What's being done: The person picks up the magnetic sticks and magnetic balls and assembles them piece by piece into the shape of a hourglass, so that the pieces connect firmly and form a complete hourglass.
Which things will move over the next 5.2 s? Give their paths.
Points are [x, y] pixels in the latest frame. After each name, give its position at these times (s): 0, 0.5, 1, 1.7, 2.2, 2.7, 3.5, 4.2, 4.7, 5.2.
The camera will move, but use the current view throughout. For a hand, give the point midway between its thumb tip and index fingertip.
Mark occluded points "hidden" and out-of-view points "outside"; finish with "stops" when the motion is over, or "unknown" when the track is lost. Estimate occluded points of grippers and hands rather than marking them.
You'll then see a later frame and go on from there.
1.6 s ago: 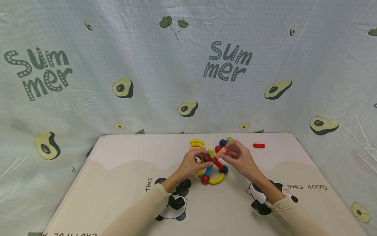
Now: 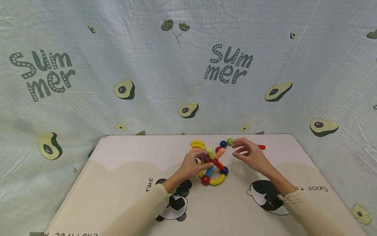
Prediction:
green magnetic ball: [230, 142] [230, 142] [230, 142] [229, 143] [230, 143] [231, 143] [237, 143] [234, 142] [228, 145] [224, 149]

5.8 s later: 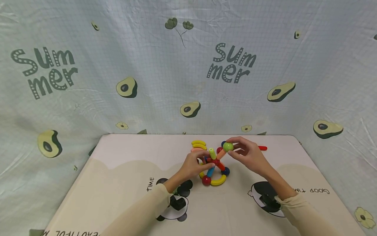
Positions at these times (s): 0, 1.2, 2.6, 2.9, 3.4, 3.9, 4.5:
peach straight magnetic stick: [221, 154] [222, 153] [236, 158] stops
green magnetic ball: [228, 147] [229, 147] [244, 152] stops
multicolored magnetic structure with yellow ring base: [214, 170] [215, 169] [227, 174] stops
left hand: [211, 160] [212, 159] [223, 160] [220, 153] [220, 150] stops
right hand: [225, 148] [217, 157] [231, 161] stops

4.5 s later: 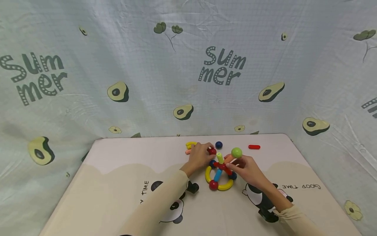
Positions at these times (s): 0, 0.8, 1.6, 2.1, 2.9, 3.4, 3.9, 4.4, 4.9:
left hand: [212, 151] [208, 148] [212, 150] [213, 151] [215, 152] [215, 152] [215, 152] [206, 145] [191, 145]

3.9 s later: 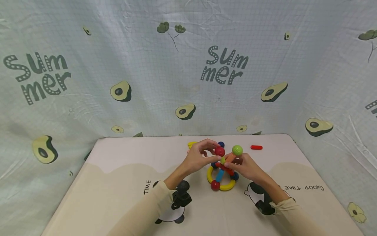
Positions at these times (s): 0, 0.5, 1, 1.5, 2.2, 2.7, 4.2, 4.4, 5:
peach curved magnetic stick: [194, 152] [194, 152] [194, 152] [196, 152] [196, 153] [197, 156] [201, 154] [204, 150] [211, 143]
left hand: [217, 152] [208, 145] [193, 144] [190, 150] [192, 153] [194, 157] [202, 152] [205, 147] [212, 139]

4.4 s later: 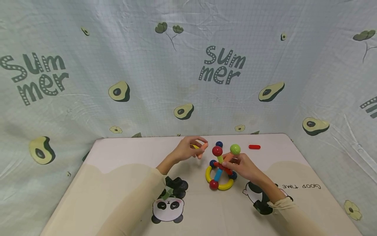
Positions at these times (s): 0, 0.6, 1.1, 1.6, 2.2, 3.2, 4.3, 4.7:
peach straight magnetic stick: [229, 157] [228, 157] [228, 157] [228, 157] [229, 157] [226, 154] [223, 155] [220, 155]
green magnetic ball: [235, 149] [235, 150] [234, 149] [235, 149] [235, 149] [230, 144] [222, 143] [218, 144]
red magnetic ball: [217, 151] [217, 151] [217, 151] [217, 151] [216, 153] [216, 157] [214, 160] [214, 161]
peach curved magnetic stick: [202, 149] [209, 142] [213, 139] [214, 139] [214, 141] [217, 146] [214, 148] [213, 149]
left hand: [203, 147] [210, 139] [213, 135] [214, 137] [214, 138] [217, 144] [212, 146] [211, 147]
right hand: [220, 161] [219, 161] [219, 163] [219, 161] [222, 157] [221, 156] [223, 159] [227, 161]

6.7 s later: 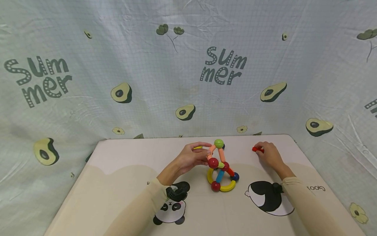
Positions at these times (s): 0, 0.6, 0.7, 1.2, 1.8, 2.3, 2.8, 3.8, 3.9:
red straight magnetic stick: [257, 149] [257, 149] [256, 150] [251, 150] [239, 155] [230, 158] [227, 159] stops
right hand: [253, 150] [252, 149] [251, 149] [249, 149] [237, 154] [229, 156] [226, 158] stops

